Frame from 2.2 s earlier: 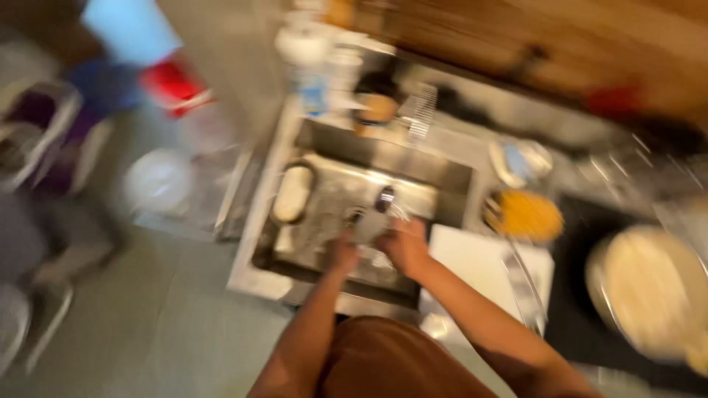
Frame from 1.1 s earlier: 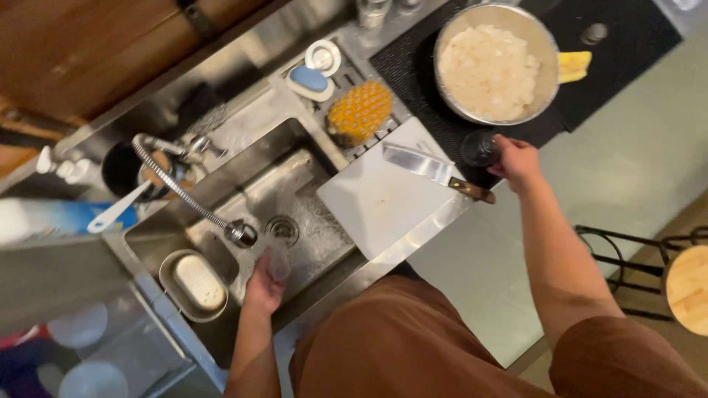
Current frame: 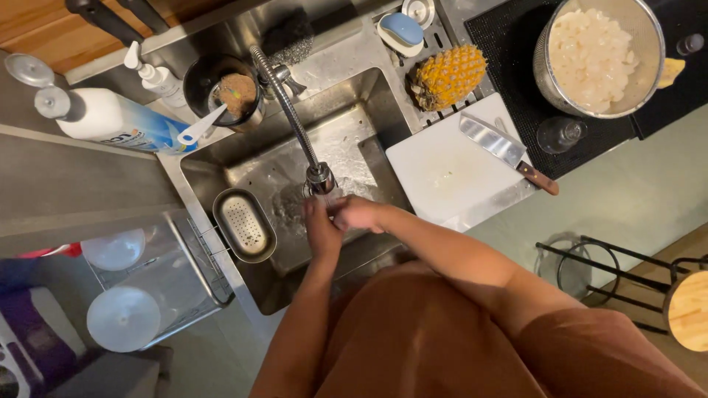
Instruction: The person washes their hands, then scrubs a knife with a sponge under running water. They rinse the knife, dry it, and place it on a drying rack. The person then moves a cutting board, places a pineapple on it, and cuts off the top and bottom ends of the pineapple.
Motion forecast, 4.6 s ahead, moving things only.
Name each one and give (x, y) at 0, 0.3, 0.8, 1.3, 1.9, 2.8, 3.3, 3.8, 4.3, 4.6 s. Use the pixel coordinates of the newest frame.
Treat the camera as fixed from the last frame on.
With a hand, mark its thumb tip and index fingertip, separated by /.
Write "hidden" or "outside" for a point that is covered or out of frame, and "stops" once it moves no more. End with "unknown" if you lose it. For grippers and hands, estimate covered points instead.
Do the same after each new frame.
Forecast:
translucent plastic measuring cup: (326, 201) (326, 206) (323, 239) (338, 207) (291, 250) (585, 137) outside outside stops
chrome faucet handle: (290, 81) (290, 81) (290, 81) (290, 81) (285, 73) (310, 43) stops
left hand: (338, 214)/(327, 196) (335, 223)/(320, 209) (314, 230)/(317, 230) (350, 217)/(338, 202) (276, 245)/(301, 250) (340, 203)/(343, 203) outside outside outside (690, 14)/outside
right hand: (340, 228)/(327, 223) (419, 199)/(422, 177) (373, 225)/(366, 197) (354, 182)/(349, 183) (299, 67)/(294, 65) (556, 175)/(558, 145) outside outside (670, 144)/(664, 150) (625, 171)/(618, 173)

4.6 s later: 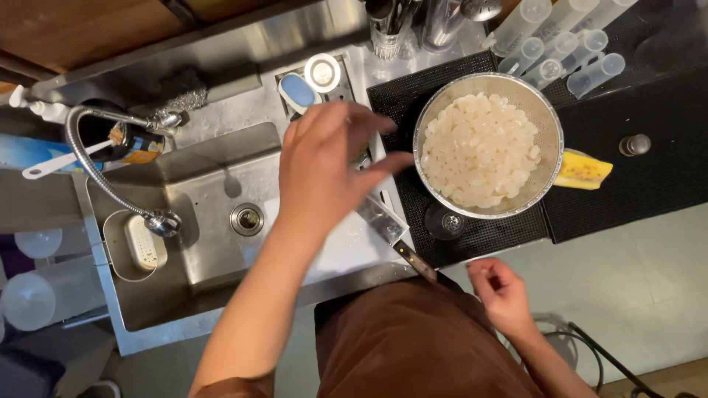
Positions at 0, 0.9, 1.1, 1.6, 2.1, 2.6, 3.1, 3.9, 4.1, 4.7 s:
small pineapple: (320, 156) (353, 141) (333, 177) (336, 218) (355, 174) (367, 136) (326, 117) stops
wooden-handled kitchen knife: (392, 231) (407, 221) (405, 222) (407, 222) (410, 230) (411, 227) (394, 221) (323, 222) stops
dark rectangular sharpening stone: (233, 85) (233, 85) (233, 85) (233, 85) (233, 85) (233, 85) (233, 85) (225, 83) (224, 86) (210, 93)
left hand: (399, 180)/(375, 137) (346, 175)/(341, 119) (335, 212)/(320, 152) (332, 255)/(318, 198) (350, 212)/(334, 155) (361, 180)/(348, 131) (224, 274)/(208, 263) (182, 287)/(178, 286) (182, 284)/(181, 284) (188, 282)/(188, 285)
right hand: (475, 272)/(472, 272) (418, 262)/(419, 244) (418, 261)/(419, 244) (419, 262)/(426, 242) (424, 264)/(426, 244) (425, 261)/(429, 243) (404, 255)/(408, 242) (253, 80)/(259, 58) (254, 89)/(261, 58) (252, 97)/(245, 67)

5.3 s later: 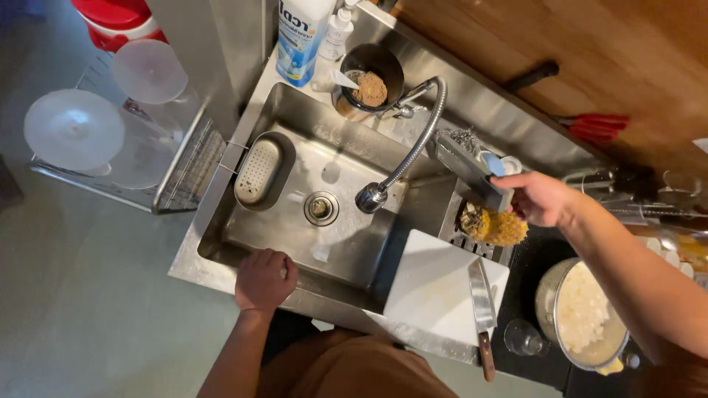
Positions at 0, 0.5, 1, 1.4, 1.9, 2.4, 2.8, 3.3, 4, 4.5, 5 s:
dark rectangular sharpening stone: (470, 169) (379, 242) (328, 196) (318, 210) (323, 214) (323, 214) (328, 211) stops
steel wool scrubber: (465, 140) (465, 140) (465, 140) (465, 140) (465, 140) (465, 140) (465, 140) (474, 147) (441, 117) (367, 216) (334, 224)
left hand: (288, 257)/(284, 262) (294, 252)/(290, 257) (295, 251)/(291, 254) (296, 249)/(293, 252) (294, 256)/(290, 261) (298, 256)/(295, 260) (303, 251)/(301, 255) (305, 251)/(303, 252) (307, 246)/(305, 248) (307, 244)/(305, 246) (307, 250)/(304, 253)
right hand: (494, 180)/(494, 190) (406, 245)/(403, 258) (335, 224)/(348, 226) (337, 222)/(354, 212) (415, 130)/(435, 100) (345, 221)/(339, 215) (348, 224)/(347, 227) (467, 158)/(483, 141) (446, 124)/(444, 117) (377, 215)/(375, 215) (329, 199)/(327, 187)

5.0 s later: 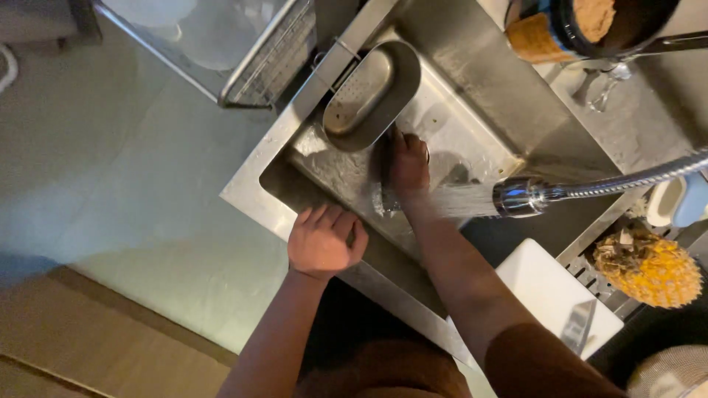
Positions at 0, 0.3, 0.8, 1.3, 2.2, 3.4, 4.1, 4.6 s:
dark rectangular sharpening stone: (389, 155) (389, 155) (389, 155) (389, 155) (363, 143) (369, 160) (367, 148) (371, 141)
steel wool scrubber: (389, 182) (371, 170) (382, 169) (377, 169) (365, 157) (384, 158) (376, 127) (376, 142)
left hand: (356, 218)/(350, 221) (351, 210)/(344, 218) (352, 208)/(345, 217) (357, 199)/(351, 202) (349, 185)/(345, 187) (366, 203)/(359, 186) (369, 199)/(361, 177) (369, 179)/(360, 164)
right hand: (394, 149)/(397, 132) (382, 170)/(379, 156) (376, 181)/(389, 156) (375, 169)/(390, 155) (358, 160)/(383, 156) (377, 160)/(371, 149) (377, 144)/(370, 123) (377, 154)/(368, 134)

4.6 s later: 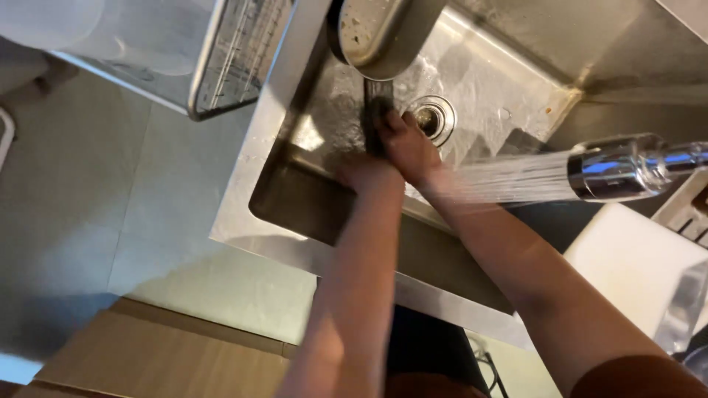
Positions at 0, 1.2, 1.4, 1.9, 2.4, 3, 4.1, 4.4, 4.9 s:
dark rectangular sharpening stone: (377, 114) (371, 129) (368, 126) (380, 124) (370, 126) (382, 156) (372, 118) (379, 123) (385, 143)
steel wool scrubber: (382, 119) (374, 115) (372, 106) (406, 100) (383, 101) hidden hidden (390, 168) (410, 87)
left hand: (382, 166)/(367, 147) (381, 177)/(380, 141) (359, 165)/(369, 151) (384, 180)/(377, 156) (391, 180)/(379, 158) (379, 109)/(375, 92) (383, 122)/(375, 103) stops
right hand: (386, 134)/(371, 110) (377, 129)/(374, 103) (366, 107)/(362, 88) (393, 101)/(390, 89) (377, 111)/(376, 95) (380, 119)/(379, 96) (377, 140)/(381, 117) (387, 180)/(380, 166) (404, 100)/(408, 102)

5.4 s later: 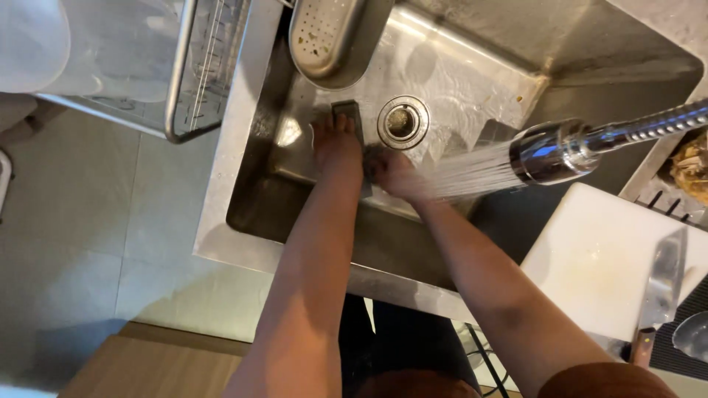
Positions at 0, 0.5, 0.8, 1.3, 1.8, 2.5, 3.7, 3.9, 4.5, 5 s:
dark rectangular sharpening stone: (355, 142) (358, 145) (356, 142) (348, 129) (360, 131) (364, 138) (320, 138) (327, 150) (336, 143) (352, 127)
steel wool scrubber: (376, 163) (379, 154) (391, 154) (383, 124) (373, 91) (367, 97) (318, 115) (335, 133) (348, 131) (389, 170)
left hand: (350, 137)/(350, 114) (351, 141)/(351, 119) (358, 148)/(351, 124) (375, 163)/(365, 139) (383, 162)/(375, 145) (379, 182)/(377, 184) (343, 154)/(315, 136) (331, 148)/(314, 137) (338, 149)/(318, 137) (358, 138)/(345, 117)
right hand: (371, 161)/(366, 154) (373, 156)/(375, 155) (388, 150)/(385, 141) (352, 115)/(347, 97) (357, 102)/(362, 95) (359, 112)/(356, 96) (315, 117)/(317, 110) (333, 133)/(329, 131) (344, 135)/(346, 135) (385, 162)/(380, 152)

